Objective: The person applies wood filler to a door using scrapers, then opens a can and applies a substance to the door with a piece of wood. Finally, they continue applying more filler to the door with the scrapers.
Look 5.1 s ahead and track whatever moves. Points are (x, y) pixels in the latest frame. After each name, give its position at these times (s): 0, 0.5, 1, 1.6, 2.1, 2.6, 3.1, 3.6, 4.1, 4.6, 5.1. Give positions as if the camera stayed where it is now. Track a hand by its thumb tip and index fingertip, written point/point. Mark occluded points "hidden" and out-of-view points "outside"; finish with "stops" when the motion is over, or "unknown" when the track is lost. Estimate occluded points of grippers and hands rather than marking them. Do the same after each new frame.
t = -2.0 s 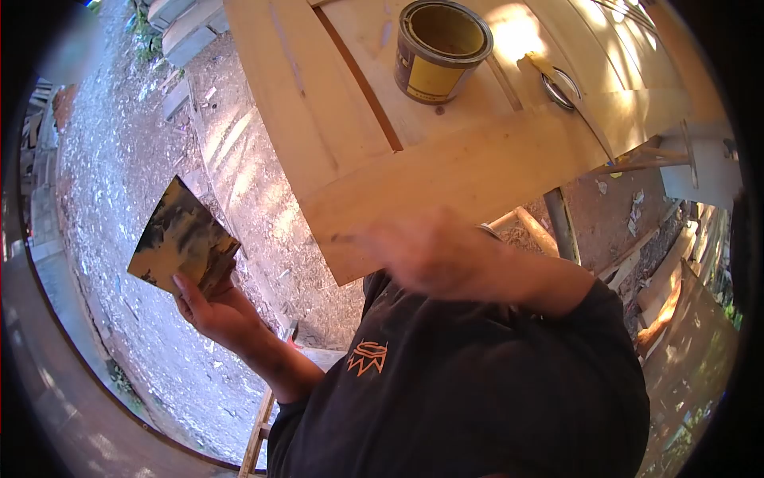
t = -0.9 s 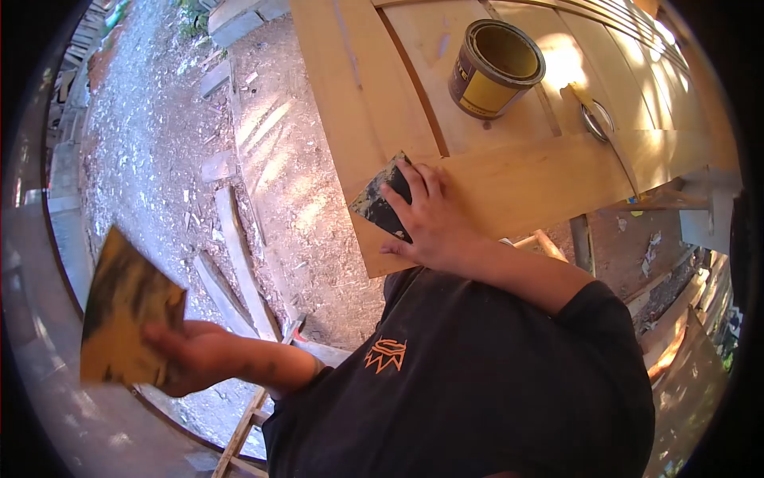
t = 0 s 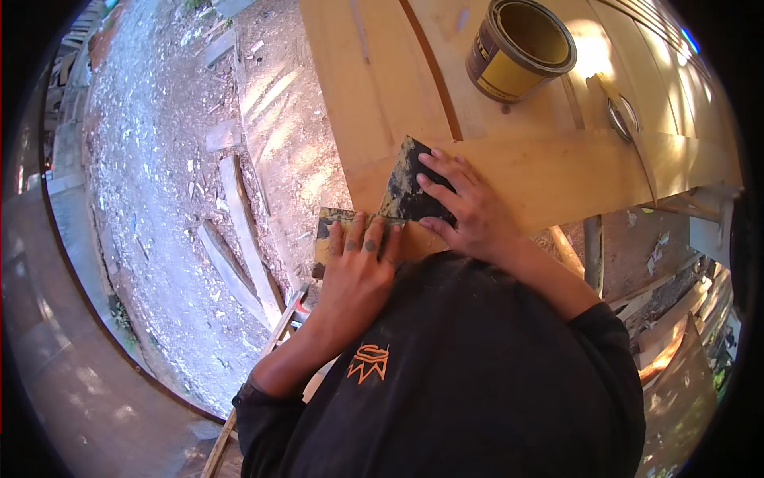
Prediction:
yellow filler-stained scraper: (349, 239) (356, 230) (358, 224) (370, 182) (381, 182) hidden hidden hidden hidden hidden hidden
round metal can lid: (622, 117) (622, 117) (622, 117) (622, 117) (614, 114) (558, 48) (531, 28) stops
thin wooden stick: (630, 131) (630, 131) (630, 131) (630, 131) (619, 104) (595, 58) (558, 33) (558, 44) (557, 45) (551, 31) (551, 31)
left hand: (385, 264)/(392, 226) (380, 251)/(399, 211) (382, 240)/(403, 201) (404, 199)/(423, 166) (408, 210)/(435, 178) (425, 213)/(449, 184) (423, 217)/(449, 184) (404, 209)/(428, 181) (410, 212)/(435, 182) (427, 216)/(437, 180) (398, 229)/(417, 187)
right hand: (426, 222)/(424, 182) (428, 219)/(426, 180) (438, 214)/(436, 180) (523, 154)/(553, 134) (605, 120)/(621, 107) (540, 55)/(570, 8) (498, 47)/outside (500, 58)/(537, 4) (505, 55)/(532, 2) (479, 163)/(521, 92) (432, 229)/(450, 166)

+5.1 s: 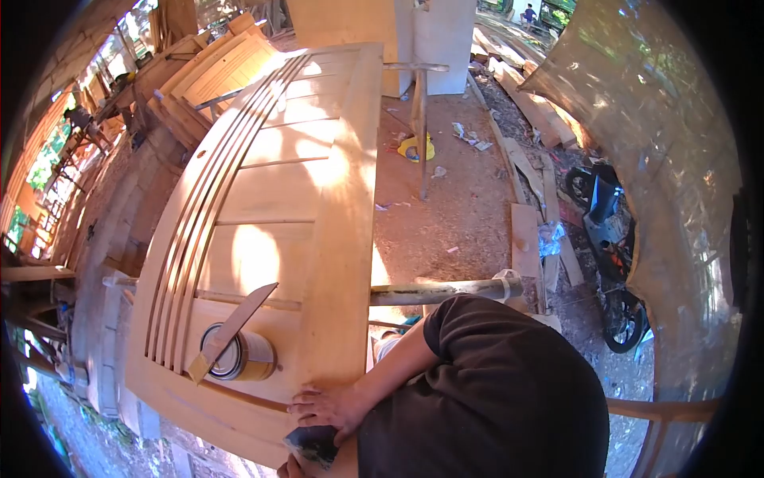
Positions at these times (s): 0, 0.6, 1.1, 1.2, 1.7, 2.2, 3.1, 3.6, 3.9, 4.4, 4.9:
black scraper: (313, 442) (325, 448) (338, 450) stops
left hand: (307, 475)/(293, 454) outside/(315, 475) (367, 473)/(339, 464) (350, 463)/(327, 462) (349, 472)/(321, 462) (347, 472)/(320, 461) (336, 468)/(317, 464) (330, 470)/(310, 467) (334, 469)/(311, 466) (346, 471)/(328, 466) (347, 467)/(326, 465)
right hand: (340, 443)/(298, 423) (351, 447)/(311, 447) (360, 444)/(330, 444) (359, 443)/(330, 445) (354, 433)/(329, 444) (350, 434)/(331, 442) (347, 434)/(332, 442) (354, 433)/(332, 442) stops

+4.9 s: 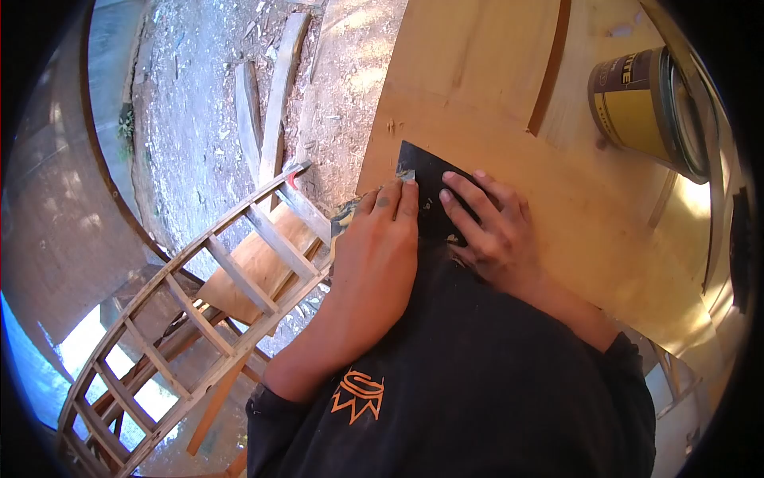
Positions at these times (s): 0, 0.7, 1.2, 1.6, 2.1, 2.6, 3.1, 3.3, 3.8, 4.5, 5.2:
yellow filler-stained scraper: (355, 213) hidden hidden hidden (322, 240) (321, 224) (338, 239) (334, 249) (335, 250) (340, 224) hidden
black scraper: (433, 194) (432, 193) (433, 192) (430, 196) (401, 191) stops
left hand: (400, 230)/(407, 183) (394, 235)/(403, 188) (390, 232)/(402, 188) (350, 218)/(368, 170) (349, 253)/(365, 208) (363, 226)/(364, 186) (365, 254)/(391, 208) (362, 261)/(389, 217) (374, 258)/(395, 214) (387, 233)/(395, 188) (341, 233)/(354, 184)
right hand: (458, 241)/(452, 197) (459, 240)/(450, 197) (460, 240)/(451, 196) (464, 236)/(452, 195) (432, 237)/(408, 196) (432, 235)/(411, 194) (435, 234)/(421, 196) (435, 237)/(421, 197) (437, 234)/(431, 201) stops

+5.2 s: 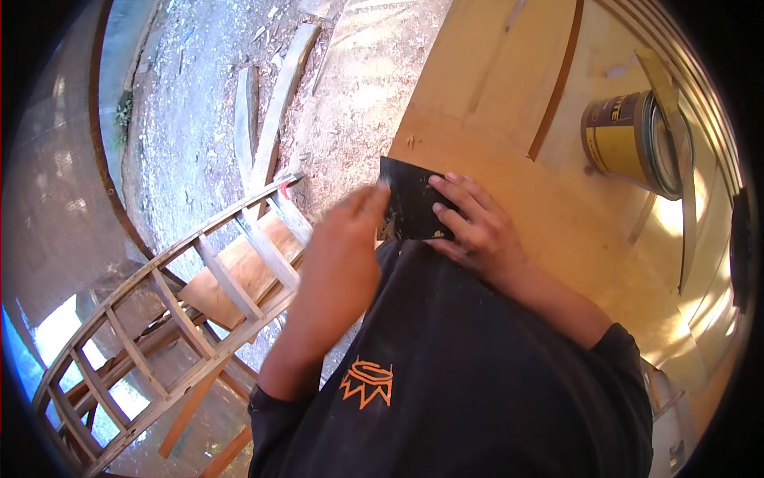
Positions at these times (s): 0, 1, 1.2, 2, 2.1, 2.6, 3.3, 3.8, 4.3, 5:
yellow filler-stained scraper: hidden (359, 223) (338, 246) (340, 252) (341, 233) (343, 228) (342, 226) (346, 230) (337, 228) (329, 217)
left hand: (363, 230)/(380, 187) (347, 258)/(364, 213) (363, 264)/(369, 219) (384, 253)/(385, 213) (387, 244)/(386, 205) (383, 238)/(385, 202) (380, 232)/(385, 197) (379, 240)/(388, 204) (374, 231)/(383, 194) (364, 231)/(382, 196)
right hand: (440, 242)/(442, 212) (450, 262)/(442, 215) (441, 249)/(417, 210) (421, 250)/(415, 223) (421, 251)/(416, 226) (424, 245)/(417, 223) (426, 242)/(419, 224) (426, 250)/(414, 218) (429, 250)/(414, 219) (428, 243)/(416, 217)

